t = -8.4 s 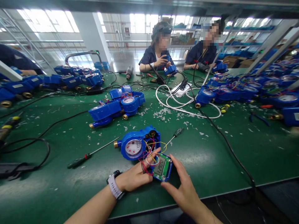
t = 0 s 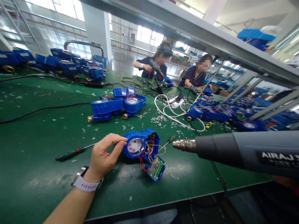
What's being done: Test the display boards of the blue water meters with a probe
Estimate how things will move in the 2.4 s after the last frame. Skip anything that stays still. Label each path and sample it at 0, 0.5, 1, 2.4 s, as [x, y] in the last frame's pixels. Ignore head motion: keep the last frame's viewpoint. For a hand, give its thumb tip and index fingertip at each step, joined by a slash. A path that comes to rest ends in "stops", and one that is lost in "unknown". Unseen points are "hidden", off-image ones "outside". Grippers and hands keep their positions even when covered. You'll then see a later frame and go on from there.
dark green-handled screwdriver: [168, 142] [168, 142] [168, 142] [170, 168]
gray heat gun: hidden [274, 165] hidden [235, 147]
left hand: [122, 142]/[125, 142] [122, 145]/[125, 145] [131, 162]/[132, 159] [152, 181]/[153, 162]

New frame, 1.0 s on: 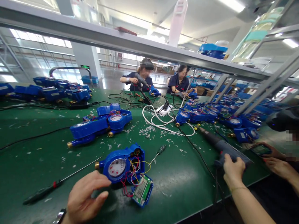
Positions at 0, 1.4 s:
dark green-handled screwdriver: [159, 153] [158, 185]
left hand: [107, 190]/[110, 186] [138, 206]/[140, 182]

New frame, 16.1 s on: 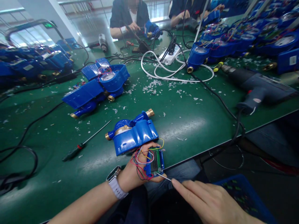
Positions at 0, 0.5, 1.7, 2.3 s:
dark green-handled screwdriver: [168, 179] [163, 176] [170, 182] [160, 176]
right hand: [196, 195]/[172, 183] [198, 199]/[166, 178] [180, 191]/[160, 174] [186, 189]/[163, 183]

